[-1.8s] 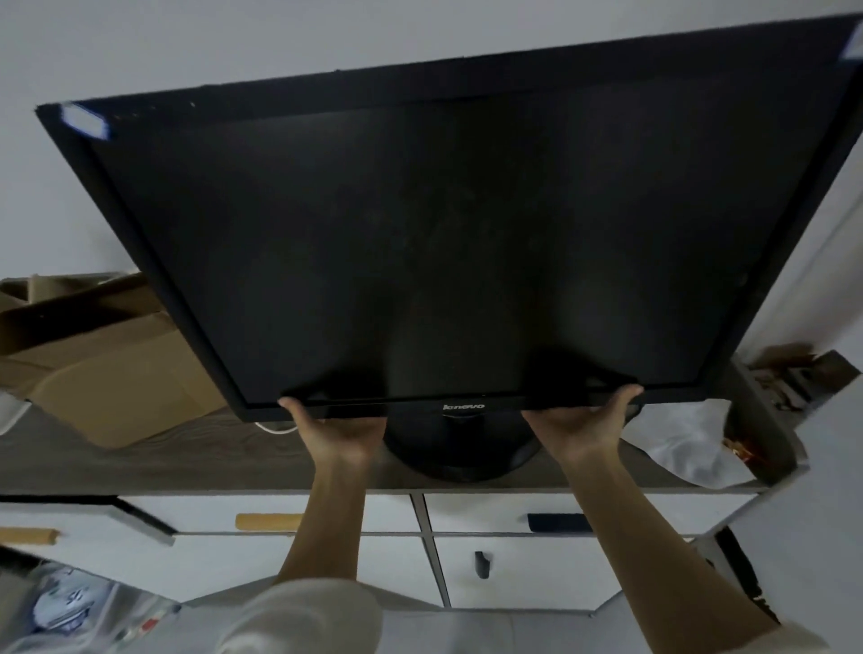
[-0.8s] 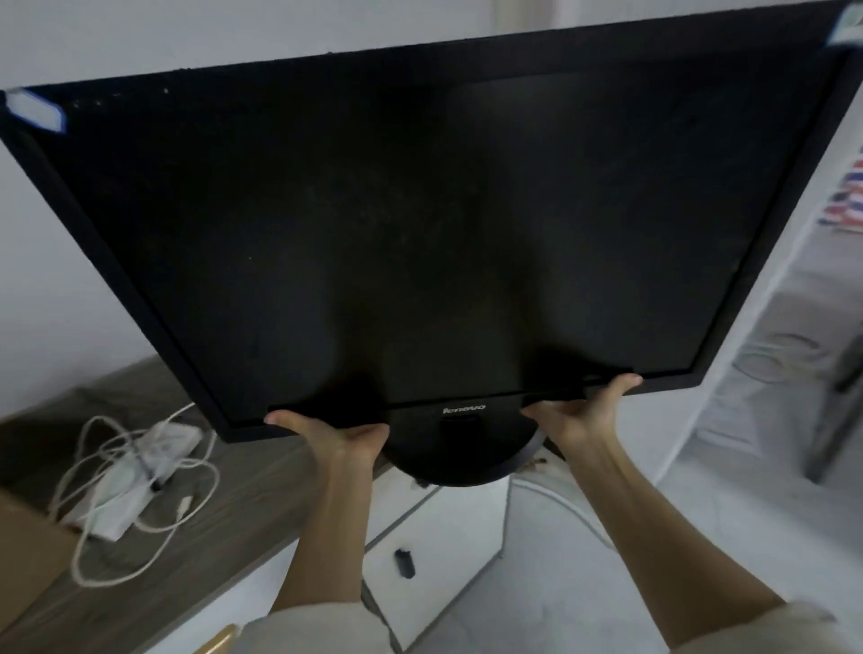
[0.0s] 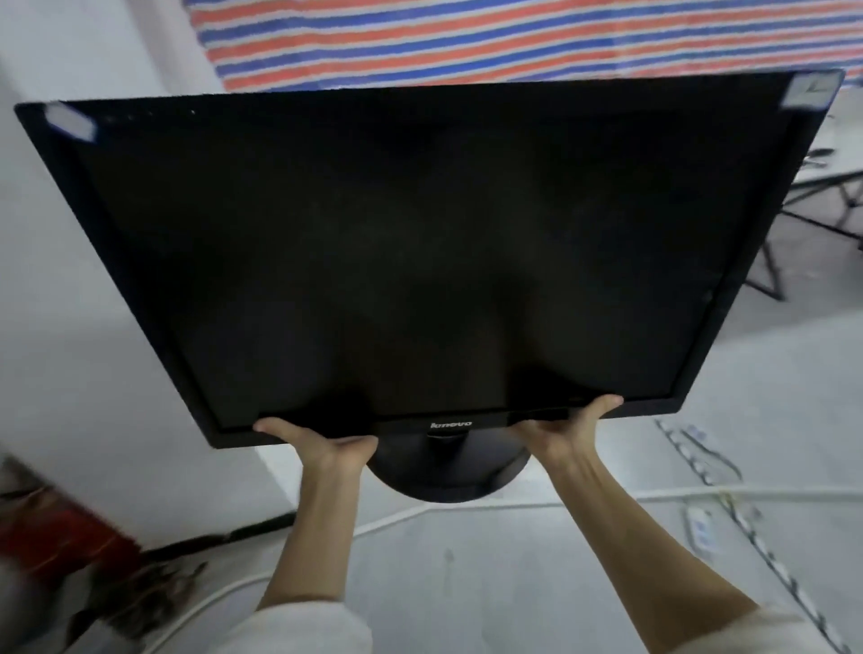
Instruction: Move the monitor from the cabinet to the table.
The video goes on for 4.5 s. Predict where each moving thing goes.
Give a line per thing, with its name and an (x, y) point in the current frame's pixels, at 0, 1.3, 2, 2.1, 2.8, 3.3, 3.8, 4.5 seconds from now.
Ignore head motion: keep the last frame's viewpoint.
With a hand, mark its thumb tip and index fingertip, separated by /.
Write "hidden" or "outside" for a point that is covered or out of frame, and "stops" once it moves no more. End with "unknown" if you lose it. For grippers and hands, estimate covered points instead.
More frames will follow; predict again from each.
black Lenovo monitor: (438, 263) (825, 108) outside outside outside outside outside outside
left hand: (256, 404)/(327, 385) (694, 157)/(723, 167) (777, 113)/(792, 132) (792, 105)/(806, 121) outside outside outside outside
right hand: (620, 384)/(540, 366) outside/(853, 184) outside outside outside outside outside outside

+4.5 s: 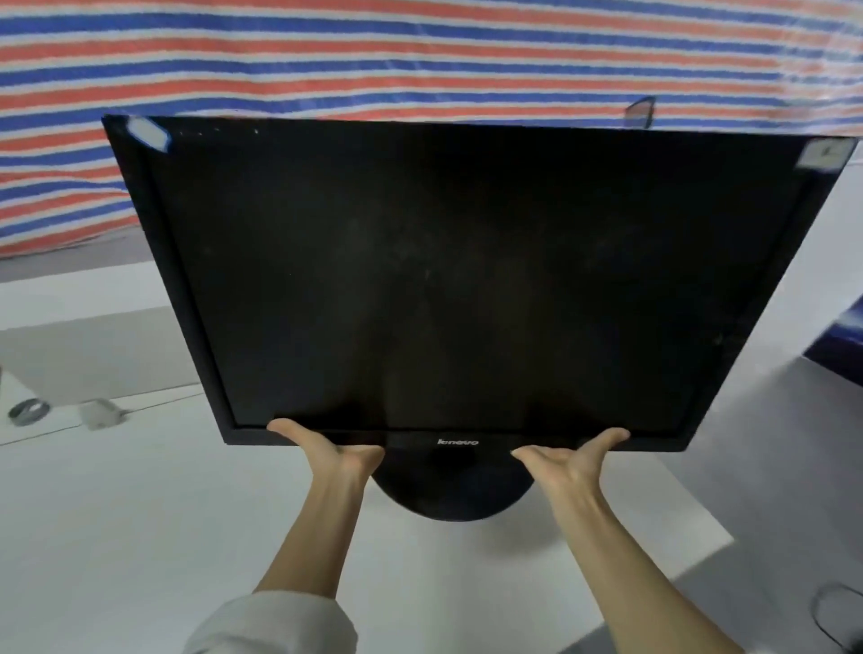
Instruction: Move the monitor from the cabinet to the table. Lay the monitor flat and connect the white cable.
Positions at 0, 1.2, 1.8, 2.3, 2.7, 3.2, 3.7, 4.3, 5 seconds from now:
black Lenovo monitor: (461, 290) (332, 302) (336, 307) (331, 291) stops
left hand: (269, 402)/(335, 395) (227, 382)/(269, 365) (227, 387)/(266, 378) (249, 489)/(264, 494) outside unknown
right hand: (627, 419)/(552, 434) (437, 326)/(396, 325) (439, 339)/(407, 347) (365, 433)/(352, 439) (127, 614)/(99, 636) outside outside outside outside

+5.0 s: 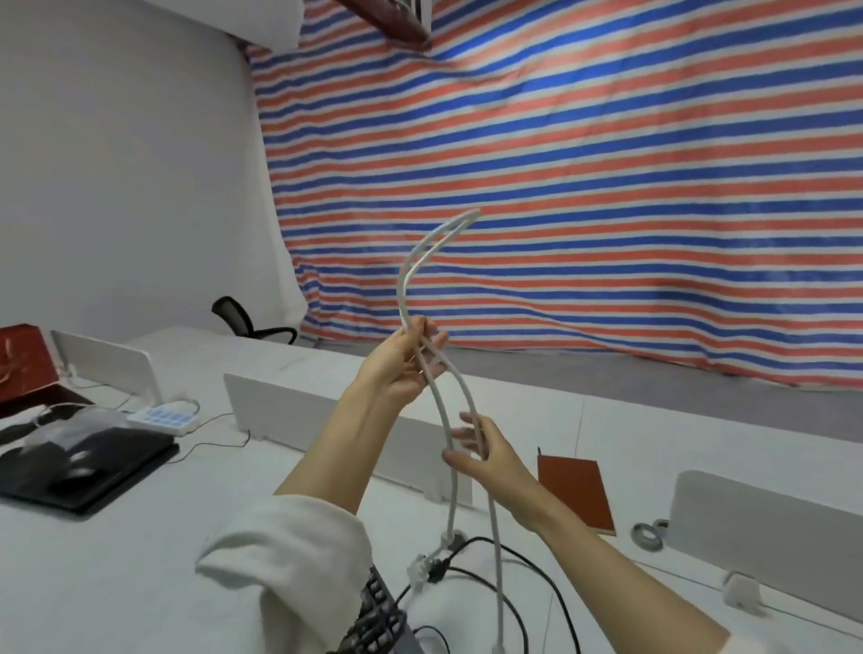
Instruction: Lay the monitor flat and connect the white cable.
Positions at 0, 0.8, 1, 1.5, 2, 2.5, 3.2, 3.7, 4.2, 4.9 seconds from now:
white video cable: (442, 371) (628, 372) (742, 481) outside hidden hidden outside hidden hidden hidden
left hand: (427, 322)/(433, 328) (545, 508)/(547, 489) (598, 544)/(585, 559) outside unknown
right hand: (437, 453)/(452, 418) (677, 306)/(663, 315) (790, 379)/(786, 392) outside unknown

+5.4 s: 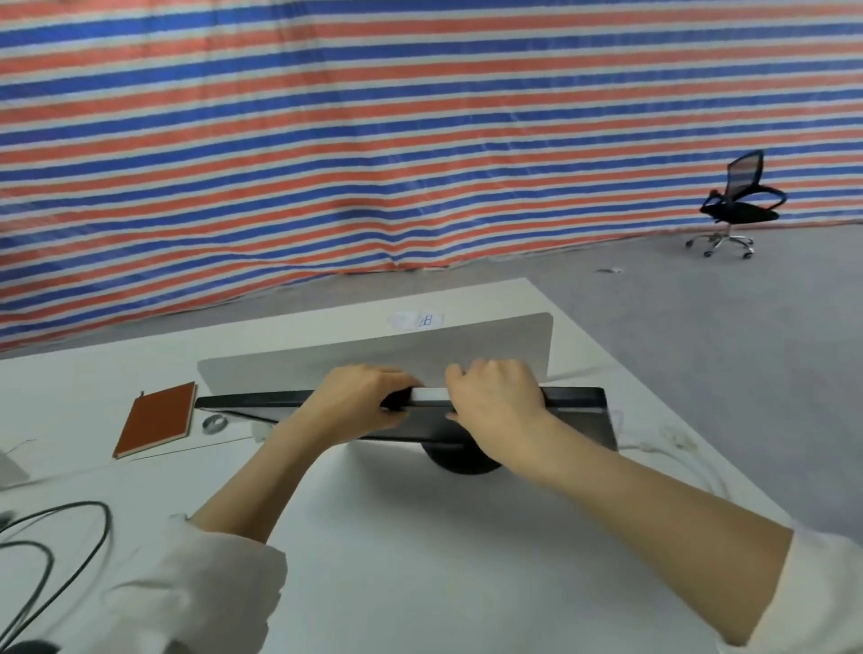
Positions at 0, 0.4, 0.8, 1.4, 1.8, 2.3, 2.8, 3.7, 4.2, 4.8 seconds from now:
black Lenovo monitor: (425, 418) (414, 483) (408, 564) (402, 595) (400, 601) (399, 572) stops
white video cable: (674, 456) (674, 456) (674, 456) (674, 456) (674, 456) (674, 456) (636, 482) (616, 448) (552, 434) (526, 508)
left hand: (409, 405)/(426, 381) (371, 552)/(407, 508) outside/(385, 636) outside outside (514, 576)/(511, 543) (589, 521)/(576, 502) (531, 352)/(532, 362) (327, 440)/(345, 430) (381, 475)/(372, 479)
right hand: (454, 402)/(460, 379) (467, 558)/(442, 507) outside outside outside (594, 594)/(581, 572) (714, 499)/(732, 499) (592, 417)/(584, 403) (547, 390)/(544, 375) (393, 470)/(385, 460)

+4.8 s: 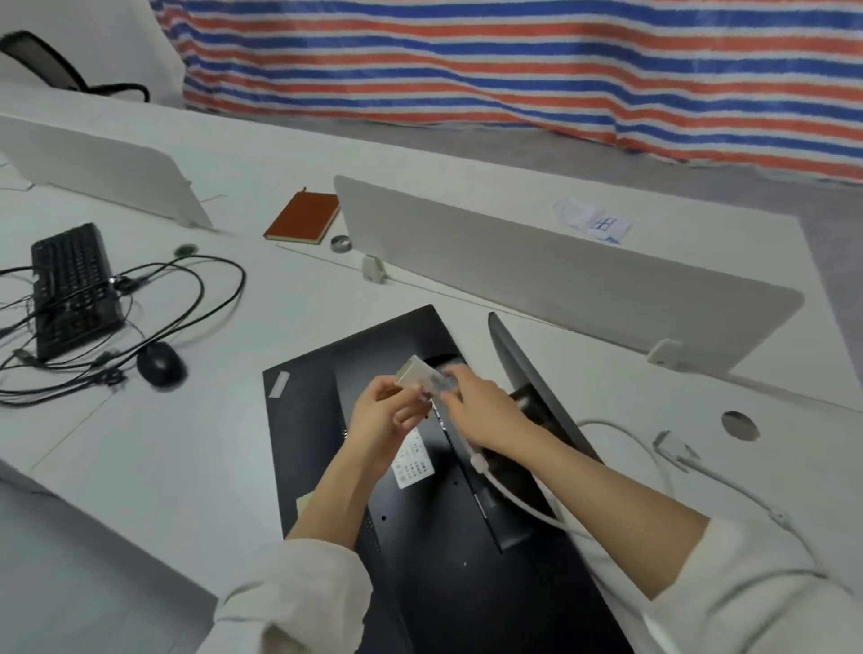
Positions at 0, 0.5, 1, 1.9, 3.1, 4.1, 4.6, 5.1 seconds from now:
white video cable: (573, 519) (588, 546) (618, 439) (618, 432) (589, 528) (588, 529) (587, 535) (585, 527)
left hand: (424, 387)/(413, 386) (395, 397)/(388, 387) (408, 404)/(391, 386) (404, 395)/(388, 379) (408, 393)/(387, 376) (409, 392)/(388, 377) (409, 390)/(388, 373) (411, 383)/(392, 366)
right hand: (441, 389)/(443, 371) (449, 367)/(457, 390) (454, 359)/(465, 372) (452, 369)/(468, 375) (472, 386)/(464, 383) (473, 388)/(451, 373) (474, 389)/(453, 366) (469, 382)/(452, 361)

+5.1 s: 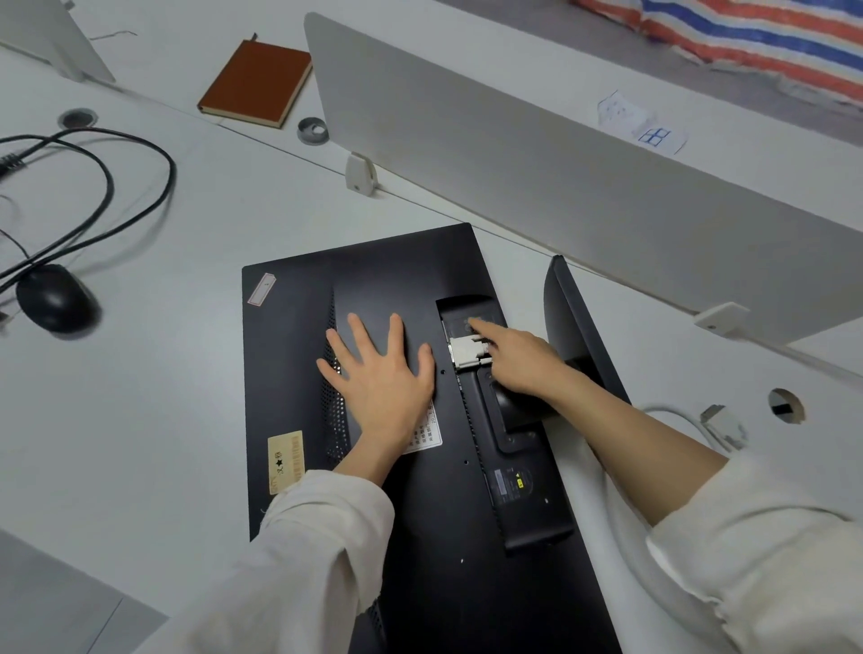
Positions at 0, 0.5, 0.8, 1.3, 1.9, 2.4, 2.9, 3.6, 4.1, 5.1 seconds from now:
white video cable: (620, 526) (616, 520) (616, 523) (615, 519) (617, 509) (672, 415) (676, 420) stops
left hand: (420, 349)/(393, 321) (420, 345)/(395, 316) (421, 344)/(395, 315) (421, 345)/(394, 319) (443, 331)/(434, 322) (485, 325)/(477, 324) (486, 326)/(476, 327) (496, 333)/(474, 328) (492, 328)/(476, 324) (471, 316)/(464, 329)
right hand: (495, 350)/(470, 318) (490, 337)/(463, 321) (487, 331)/(483, 330) (487, 333)/(484, 333) (500, 342)/(495, 302) (528, 364)/(516, 347) (526, 357)/(513, 345) (524, 406)/(515, 384) stops

